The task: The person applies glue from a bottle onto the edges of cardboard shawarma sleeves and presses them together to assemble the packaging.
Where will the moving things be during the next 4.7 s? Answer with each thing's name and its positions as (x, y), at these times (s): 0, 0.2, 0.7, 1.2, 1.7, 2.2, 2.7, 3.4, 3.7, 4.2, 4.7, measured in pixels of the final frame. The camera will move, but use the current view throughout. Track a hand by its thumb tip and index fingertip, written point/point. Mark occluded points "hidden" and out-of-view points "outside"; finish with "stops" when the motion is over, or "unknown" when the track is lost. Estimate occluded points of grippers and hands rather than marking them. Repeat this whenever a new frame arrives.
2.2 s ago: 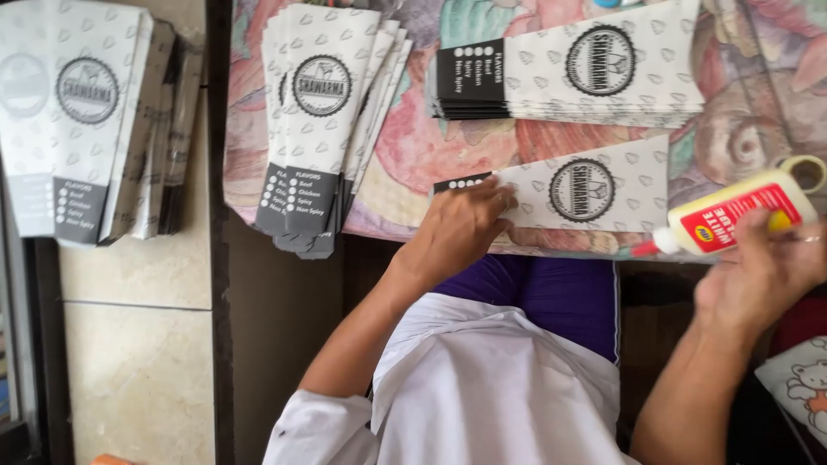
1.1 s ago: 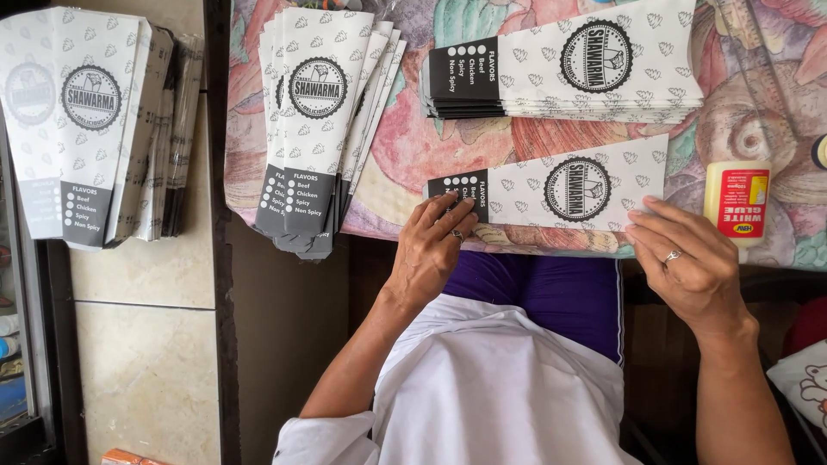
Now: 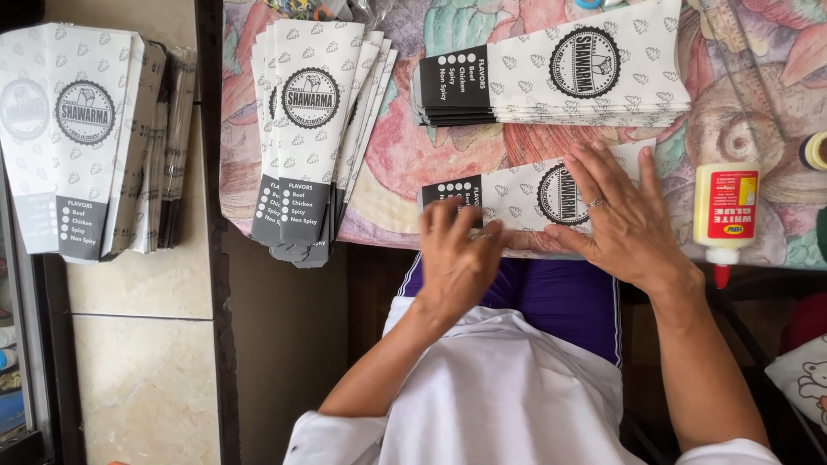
white glue bottle: (726, 211) (726, 211) (726, 211) (726, 211) (726, 211) (726, 211) (726, 211) (784, 240) (729, 244) (748, 245) (595, 232)
printed shawarma sleeve: (545, 195) (547, 194) (543, 197) (516, 202) (517, 204) (465, 215) (282, 133) stops
printed shawarma sleeve: (560, 66) (560, 66) (560, 66) (560, 66) (560, 66) (560, 66) (562, 175) (552, 191) stops
left hand: (514, 228)/(497, 225) (548, 218)/(544, 198) (442, 216)/(431, 179) (510, 229)/(501, 178) (532, 268)/(510, 191) (429, 228)/(443, 216) (363, 149)/(353, 121) (490, 217)/(497, 212) (490, 193)/(485, 195) (487, 192)/(480, 193) (480, 180)/(474, 188)
right hand: (549, 233)/(569, 152) (548, 236)/(566, 159) (550, 232)/(567, 156) (528, 253)/(550, 158) (506, 306)/(541, 220) (607, 154)/(627, 110) (576, 201)/(566, 192) (758, 240)/(817, 211) (705, 247)/(764, 241) (726, 244)/(779, 246) (586, 234)/(619, 234)

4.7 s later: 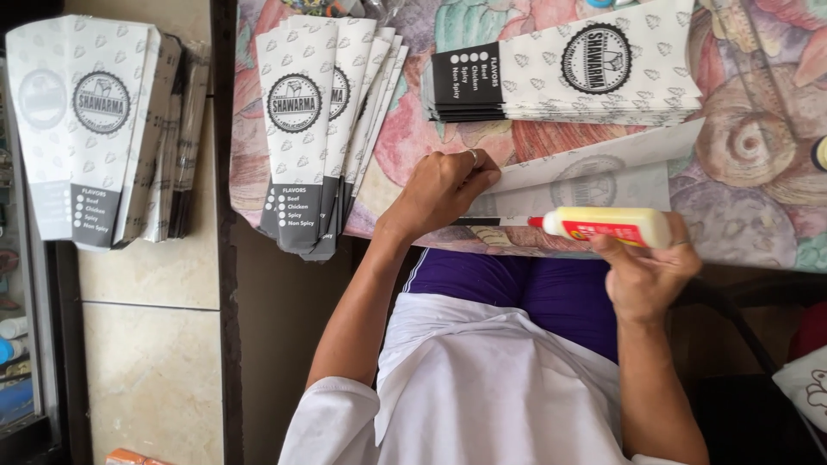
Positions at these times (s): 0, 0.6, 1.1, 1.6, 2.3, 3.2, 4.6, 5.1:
white glue bottle: (607, 227) (592, 204) (727, 181) stops
printed shawarma sleeve: (569, 187) (567, 175) (561, 185) (561, 186) (562, 186) (561, 187) (522, 196) (522, 197)
left hand: (492, 173)/(486, 181) (493, 170)/(489, 177) (503, 219)/(502, 210) (472, 219)/(482, 213) (475, 226)/(513, 216) (563, 190)/(546, 173) (525, 223)/(492, 161) (543, 261)/(522, 191)
right hand: (598, 230)/(631, 231) (596, 228)/(622, 211) (729, 175)/(765, 165) (630, 218)/(629, 219) (633, 217)/(631, 222) (570, 220)/(581, 144) (541, 254)/(589, 164) (607, 264)/(673, 193)

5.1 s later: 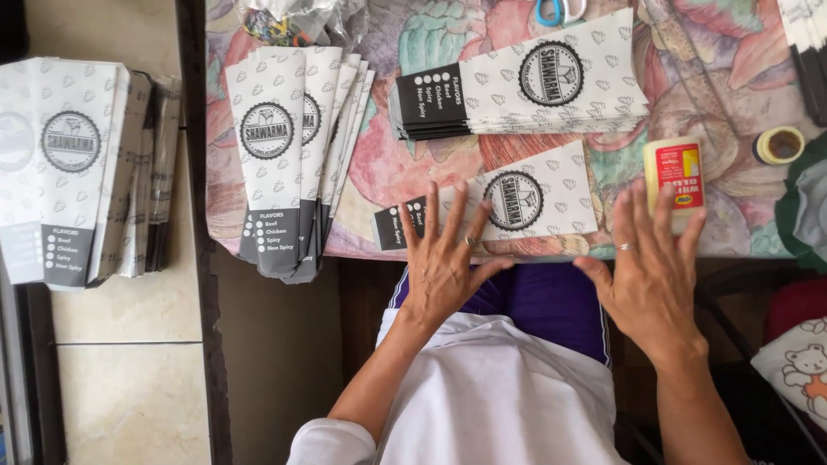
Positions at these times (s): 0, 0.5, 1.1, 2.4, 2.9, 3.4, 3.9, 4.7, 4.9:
white glue bottle: (676, 181) (676, 181) (676, 181) (722, 235) (554, 229) (509, 217) (705, 189) stops
printed shawarma sleeve: (491, 205) (307, 157) (257, 156) stops
printed shawarma sleeve: (526, 79) (523, 80) (526, 192) (534, 197) (534, 190) (535, 183) (525, 194) (531, 194) (533, 194)
left hand: (517, 266)/(490, 200) (287, 172)/(256, 152) (477, 224)/(481, 198) (472, 194)/(464, 195) (465, 184)/(460, 190) (469, 181)/(466, 188) (474, 231)/(474, 218) (441, 230)/(453, 222) (443, 230)/(453, 222)
right hand: (575, 264)/(627, 192) (544, 121)/(539, 82) (668, 195)/(697, 169) (708, 234)/(761, 232) (544, 233)/(572, 229) (498, 229)/(530, 207) (724, 178)/(757, 154) (598, 219)/(598, 224) (600, 217)/(599, 224)

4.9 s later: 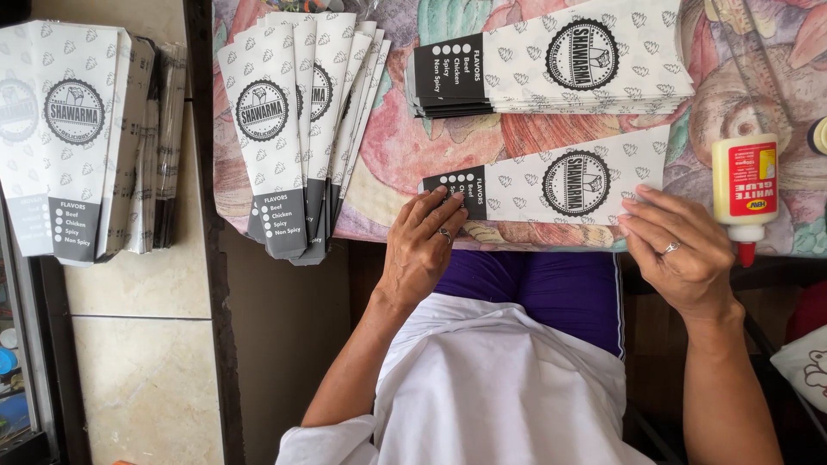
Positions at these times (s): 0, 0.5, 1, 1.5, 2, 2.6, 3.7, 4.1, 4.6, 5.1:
white glue bottle: (744, 187) (744, 187) (744, 187) (744, 187) (744, 187) (744, 187) (744, 187) (744, 187) (826, 220) (731, 223)
printed shawarma sleeve: (553, 185) (552, 185) (547, 185) (549, 185) (549, 186) (554, 183) (281, 136) stops
printed shawarma sleeve: (556, 58) (556, 58) (556, 58) (556, 58) (556, 58) (556, 58) (560, 88) (553, 177) (552, 180) (557, 183)
left hand: (454, 219)/(466, 211) (448, 219)/(489, 207) (486, 240)/(495, 218) (540, 191)/(539, 192) (442, 198)/(428, 167) (540, 222)/(516, 154) (273, 158)/(232, 145) (505, 214)/(514, 189) (486, 201)/(506, 198) (508, 173)/(494, 174)
right hand: (625, 212)/(623, 219) (629, 211)/(621, 220) (544, 205)/(543, 168) (540, 218)/(552, 154) (543, 220)/(553, 154) (612, 171)/(667, 112) (587, 119)/(574, 111) (714, 204)/(727, 191) (797, 225)/outside (711, 224)/(764, 207)

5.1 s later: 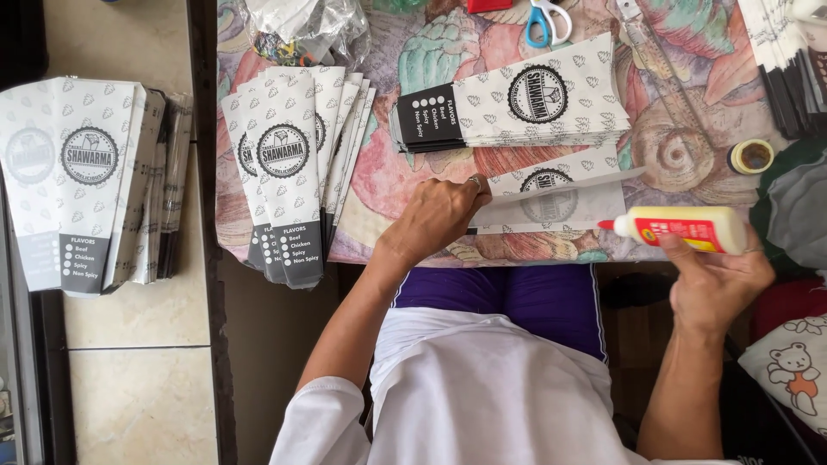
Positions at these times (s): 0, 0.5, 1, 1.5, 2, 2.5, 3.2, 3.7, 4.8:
white glue bottle: (681, 230) (648, 231) (499, 226) (706, 194) (692, 202) stops
printed shawarma sleeve: (530, 200) (532, 198) (530, 195) (527, 197) (524, 198) (524, 193) (525, 192) (511, 211) (514, 212)
left hand: (487, 193)/(475, 195) (484, 186)/(473, 187) (488, 178)/(471, 184) (492, 214)/(480, 205) (505, 225)/(504, 203) (504, 220)/(510, 193) (503, 219)/(510, 191) (485, 231)/(499, 206) (464, 218)/(439, 173)
right hand: (664, 231)/(706, 215) (636, 229)/(665, 228) (489, 240)/(512, 225) (713, 193)/(740, 176) (561, 221)/(553, 204) (520, 244)/(515, 203) (556, 242)/(584, 183) (512, 237)/(506, 196) (548, 236)/(591, 162)

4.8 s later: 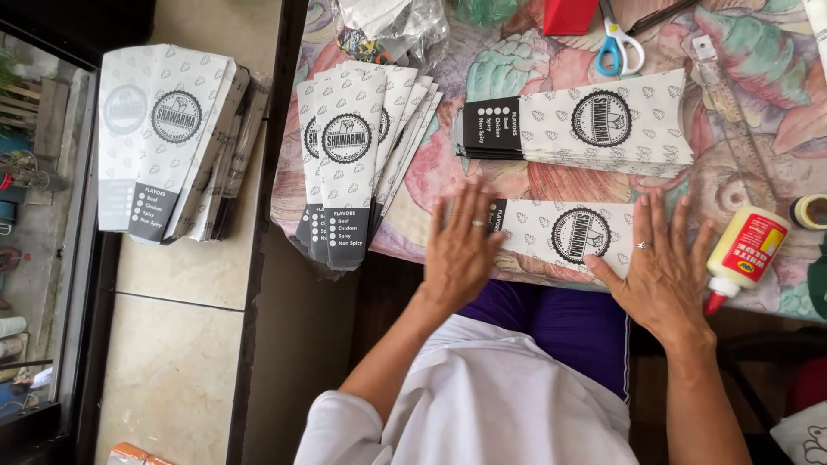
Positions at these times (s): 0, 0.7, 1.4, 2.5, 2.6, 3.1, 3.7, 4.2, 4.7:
white glue bottle: (746, 251) (746, 251) (746, 251) (818, 279) outside (695, 279) (721, 284) (563, 259) (654, 244)
printed shawarma sleeve: (560, 234) (560, 230) (433, 169) (388, 156) stops
printed shawarma sleeve: (579, 121) (579, 121) (591, 163) (571, 236) (570, 235) (575, 236) (571, 239) (575, 224) (568, 230)
left hand: (507, 233)/(491, 186) (505, 245)/(495, 194) (397, 186)/(397, 196) (547, 262)/(542, 243) (544, 256)/(542, 245) (540, 229)/(525, 232) (536, 221)/(519, 221) (537, 210)/(527, 215) (546, 223)/(524, 220)
right hand: (590, 262)/(646, 196) (593, 263)/(639, 207) (629, 179)/(621, 173) (796, 278)/outside outside (681, 282)/(720, 278) (714, 283)/(753, 286) (552, 268)/(583, 259) (662, 249)/(688, 244)

